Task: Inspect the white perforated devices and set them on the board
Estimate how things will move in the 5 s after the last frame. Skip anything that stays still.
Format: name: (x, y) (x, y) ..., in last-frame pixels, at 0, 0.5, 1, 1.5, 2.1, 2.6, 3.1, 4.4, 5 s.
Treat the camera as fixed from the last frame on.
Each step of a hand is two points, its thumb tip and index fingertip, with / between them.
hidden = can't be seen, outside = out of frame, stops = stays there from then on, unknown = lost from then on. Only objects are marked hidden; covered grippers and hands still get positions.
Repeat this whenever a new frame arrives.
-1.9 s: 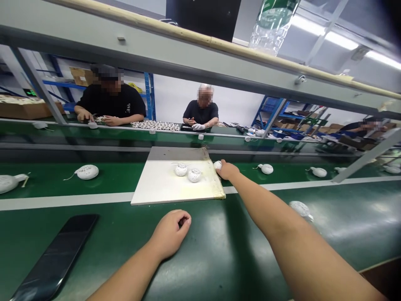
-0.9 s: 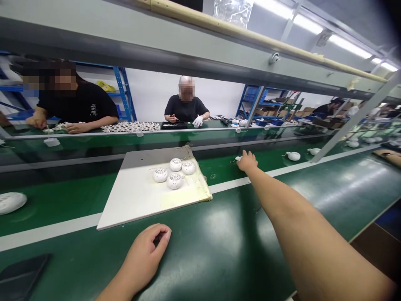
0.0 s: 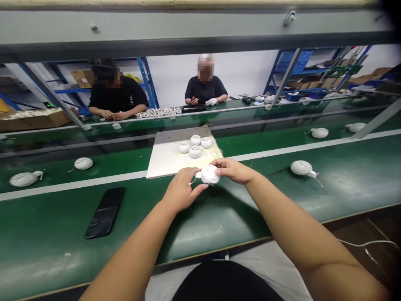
white perforated device: (209, 175) (200, 174) (206, 172) (207, 178) (205, 179) (202, 180) (156, 155) (228, 170) (218, 179)
left hand: (204, 184)/(200, 171) (196, 178)/(192, 190) (202, 188)/(194, 179) (207, 187)/(200, 195) (210, 188)/(202, 195) (209, 186)/(203, 195) (144, 154)/(148, 162) (200, 173)/(200, 184) (218, 198)/(213, 173)
right hand: (213, 173)/(208, 170) (207, 178)/(199, 169) (206, 170)/(201, 177) (211, 174)/(201, 175) (214, 172)/(203, 179) (213, 171)/(203, 177) (216, 160)/(212, 164) (215, 163)/(206, 171) (208, 171)/(205, 177)

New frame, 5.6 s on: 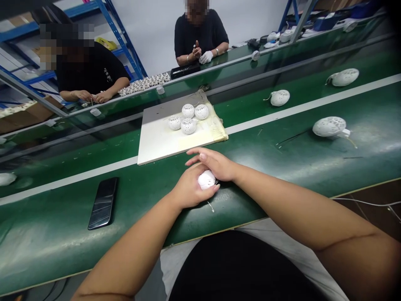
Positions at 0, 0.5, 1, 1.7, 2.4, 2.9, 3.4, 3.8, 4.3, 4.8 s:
white perforated device: (206, 180) (209, 182) (171, 172) (87, 150) stops
white perforated device: (189, 125) (189, 125) (189, 125) (200, 141) (218, 166) (212, 153) (223, 160) (128, 136) (126, 127) (126, 127)
white perforated device: (175, 122) (175, 122) (175, 122) (175, 122) (175, 122) (175, 122) (175, 122) (175, 122) (178, 121) (201, 144)
right hand: (198, 155)/(187, 156) (194, 157)/(187, 160) (206, 137)/(203, 140) (197, 153)/(196, 136) (219, 140)/(200, 138) (209, 140)/(200, 138) (212, 137)/(201, 134) (206, 136)/(203, 133) (204, 142)/(203, 134) (199, 148)/(198, 139)

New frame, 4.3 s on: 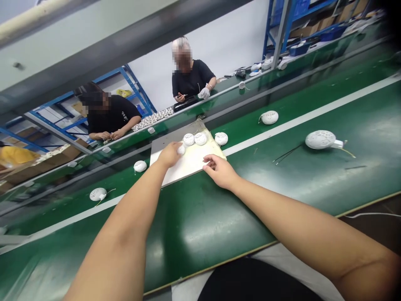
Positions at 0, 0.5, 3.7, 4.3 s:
white perforated device: (189, 139) (189, 139) (184, 188) (181, 191)
white perforated device: (180, 150) (199, 171) (87, 190) (87, 190)
left hand: (187, 152)/(182, 146) (189, 160)/(202, 159) (170, 177)/(184, 176) (169, 178)/(185, 181)
right hand: (203, 167)/(203, 159) (198, 174)/(197, 166) unknown

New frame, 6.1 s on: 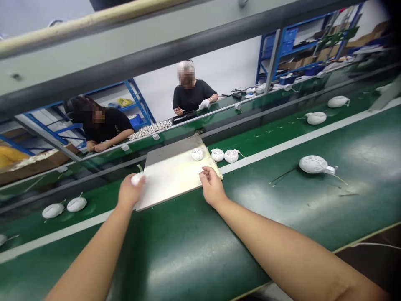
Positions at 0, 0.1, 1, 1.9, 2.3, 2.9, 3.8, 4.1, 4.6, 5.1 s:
white perforated device: (137, 179) (126, 182) (54, 233) stops
white perforated device: (197, 154) (197, 154) (187, 180) (194, 218) (182, 202) (120, 194) (76, 216) stops
white perforated device: (231, 156) (231, 156) (231, 156) (231, 156) (231, 156) (230, 155) (183, 213) (189, 218) (196, 219) (185, 212)
left hand: (146, 179)/(139, 178) (134, 179)/(126, 179) (178, 175)/(184, 176) (185, 201)/(201, 209) (188, 201)/(187, 189) (126, 188)/(112, 187) (188, 215)/(193, 192) (185, 202)/(199, 199) (192, 200)/(204, 202) (187, 202)/(193, 191)
right hand: (201, 174)/(201, 169) (201, 174)/(200, 170) (188, 191)/(189, 176) (197, 185)/(185, 188) (187, 190)/(185, 191) (230, 160)/(235, 149) (193, 208)/(190, 206) (203, 182)/(193, 184) (204, 182)/(193, 182) (191, 210)/(190, 182)

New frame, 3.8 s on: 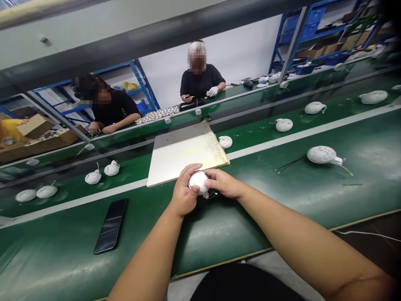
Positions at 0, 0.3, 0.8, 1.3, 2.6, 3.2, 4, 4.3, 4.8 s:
white perforated device: (199, 182) (204, 186) (212, 187) (204, 178) (150, 164) (132, 169) stops
white perforated device: (225, 142) (225, 142) (225, 142) (225, 142) (225, 142) (228, 141) (217, 169) (223, 174) (216, 165)
left hand: (201, 187)/(203, 170) (198, 177)/(209, 176) (203, 176)/(214, 179) (198, 178)/(201, 171) (144, 158)/(141, 162) (234, 145)/(233, 136) (214, 155)/(222, 160) (215, 160)/(228, 167) (218, 160)/(216, 150)
right hand: (204, 183)/(199, 183) (213, 161)/(202, 164) (214, 163)/(202, 164) (201, 185)/(201, 161) (224, 153)/(219, 155) (236, 146)/(238, 142) (229, 150)/(218, 151) (231, 150)/(216, 150) (225, 152)/(213, 157)

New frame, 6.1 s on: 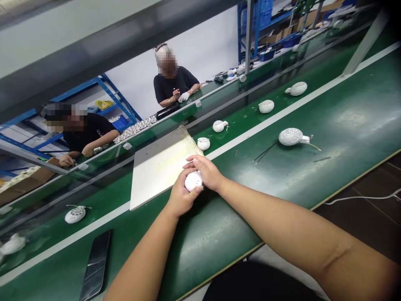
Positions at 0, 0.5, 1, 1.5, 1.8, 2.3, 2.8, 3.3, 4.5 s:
white perforated device: (194, 181) (189, 189) (141, 190) (111, 190) stops
white perforated device: (203, 144) (203, 144) (203, 144) (209, 140) (201, 140) (171, 178) (183, 186) (172, 173) (147, 177)
right hand: (193, 160)/(187, 162) (186, 169)/(185, 168) (203, 152)/(201, 153) (213, 147)/(211, 145) (199, 150)/(203, 139) (188, 167)/(187, 164) (196, 161)/(191, 162) (185, 174)/(187, 157) (194, 158)/(194, 157)

